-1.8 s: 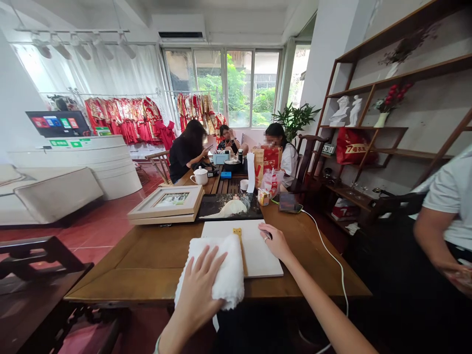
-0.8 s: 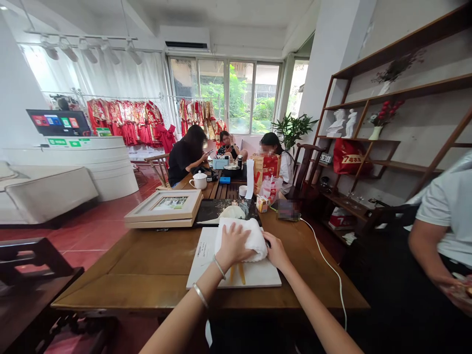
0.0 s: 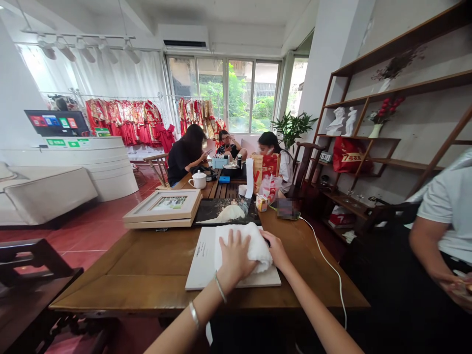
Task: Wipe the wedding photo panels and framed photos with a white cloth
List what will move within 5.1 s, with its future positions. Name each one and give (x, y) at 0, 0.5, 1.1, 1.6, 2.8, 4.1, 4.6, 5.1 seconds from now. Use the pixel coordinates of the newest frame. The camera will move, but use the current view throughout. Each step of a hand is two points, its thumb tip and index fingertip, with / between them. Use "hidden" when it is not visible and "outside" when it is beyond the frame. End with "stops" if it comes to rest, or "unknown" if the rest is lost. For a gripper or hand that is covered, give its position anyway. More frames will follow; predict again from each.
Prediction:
white cloth: (243, 248) (240, 285) (226, 242) (205, 268) (213, 246) (223, 241) (218, 272) (235, 241)
left hand: (257, 260)/(250, 237) (250, 315)/(255, 269) (229, 252)/(234, 233) (201, 289)/(218, 253) (216, 260)/(224, 235) (227, 254)/(234, 232) (218, 294)/(231, 255) (244, 254)/(246, 233)

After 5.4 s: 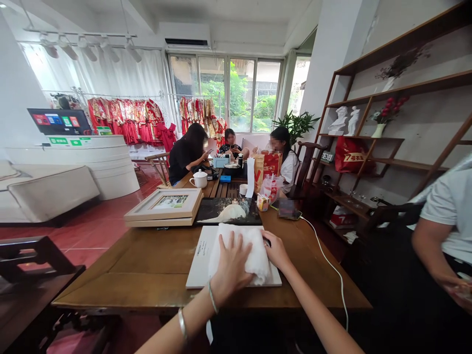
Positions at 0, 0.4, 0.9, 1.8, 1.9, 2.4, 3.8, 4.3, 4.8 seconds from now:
white cloth: (240, 254) (236, 259) (227, 252) (215, 249) (212, 259) (214, 247) (235, 242) (241, 269) (241, 249)
left hand: (254, 277)/(252, 246) (249, 274)/(246, 247) (230, 270)/(234, 243) (217, 264)/(225, 240) (213, 279)/(224, 249) (216, 260)/(224, 237) (243, 257)/(245, 235) (254, 294)/(253, 257) (255, 263)/(251, 240)

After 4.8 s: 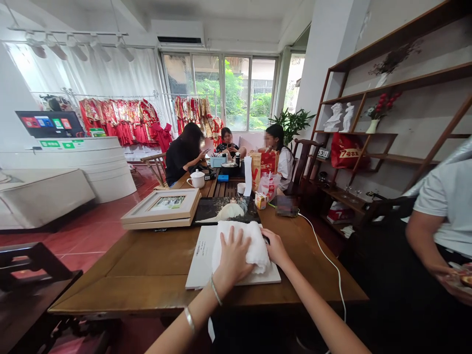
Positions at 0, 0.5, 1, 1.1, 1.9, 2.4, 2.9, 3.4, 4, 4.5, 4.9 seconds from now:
white cloth: (240, 248) (234, 263) (220, 249) (216, 257) (215, 240) (211, 266) (227, 237) (246, 260) (239, 240) (215, 271) (209, 239)
left hand: (255, 261)/(250, 238) (242, 279)/(242, 251) (224, 264)/(227, 239) (218, 278)/(225, 246) (219, 250)/(225, 229) (213, 282)/(226, 248) (237, 245)/(238, 225) (265, 278)/(257, 245) (253, 249)/(247, 228) (219, 290)/(230, 254) (213, 250)/(217, 229)

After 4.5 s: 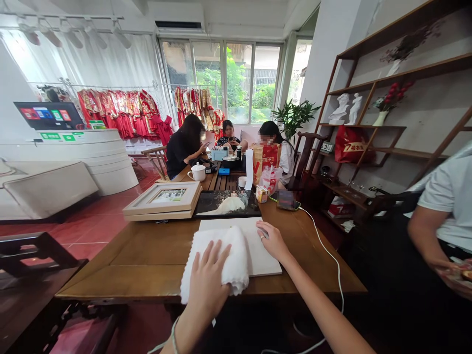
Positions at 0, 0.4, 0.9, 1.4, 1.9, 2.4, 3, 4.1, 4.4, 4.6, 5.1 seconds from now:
white cloth: (216, 262) (209, 231) (211, 238) (211, 234) (217, 254) (232, 229) (237, 259) (221, 233) (216, 244) (209, 254) (236, 226)
left hand: (219, 279)/(231, 245) (214, 242)/(217, 222) (218, 251)/(222, 227) (219, 243)/(221, 223) (221, 271)/(229, 240) (245, 240)/(242, 219) (253, 282)/(253, 247) (221, 241)/(231, 221) (216, 261)/(228, 232) (204, 273)/(221, 239) (240, 238)/(251, 218)

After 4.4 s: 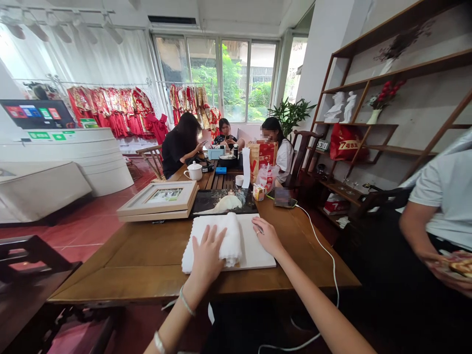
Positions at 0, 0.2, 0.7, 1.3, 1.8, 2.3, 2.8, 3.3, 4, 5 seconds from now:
white cloth: (214, 243) (206, 253) (233, 224) (236, 259) (238, 241) (225, 243) (209, 250) (210, 229) (209, 254) (237, 255)
left hand: (214, 259)/(225, 231) (202, 272)/(218, 238) (238, 236)/(248, 216) (246, 281)/(254, 246) (253, 253)/(250, 229) (225, 255)/(237, 231) (208, 268)/(222, 238) (210, 240)/(220, 220) (205, 274)/(224, 240) (250, 273)/(250, 240)

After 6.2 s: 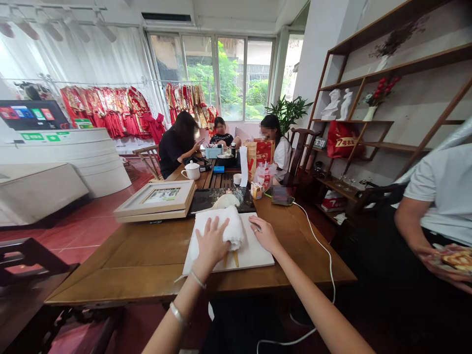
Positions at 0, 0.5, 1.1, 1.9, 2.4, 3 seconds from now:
white cloth: (219, 230) (227, 242) (212, 227) (206, 238) (203, 244) (209, 231)
left hand: (224, 243)/(229, 220) (227, 264)/(239, 234) (218, 239)/(222, 218) (209, 251)/(218, 226) (205, 262)/(215, 232) (214, 243)/(218, 221)

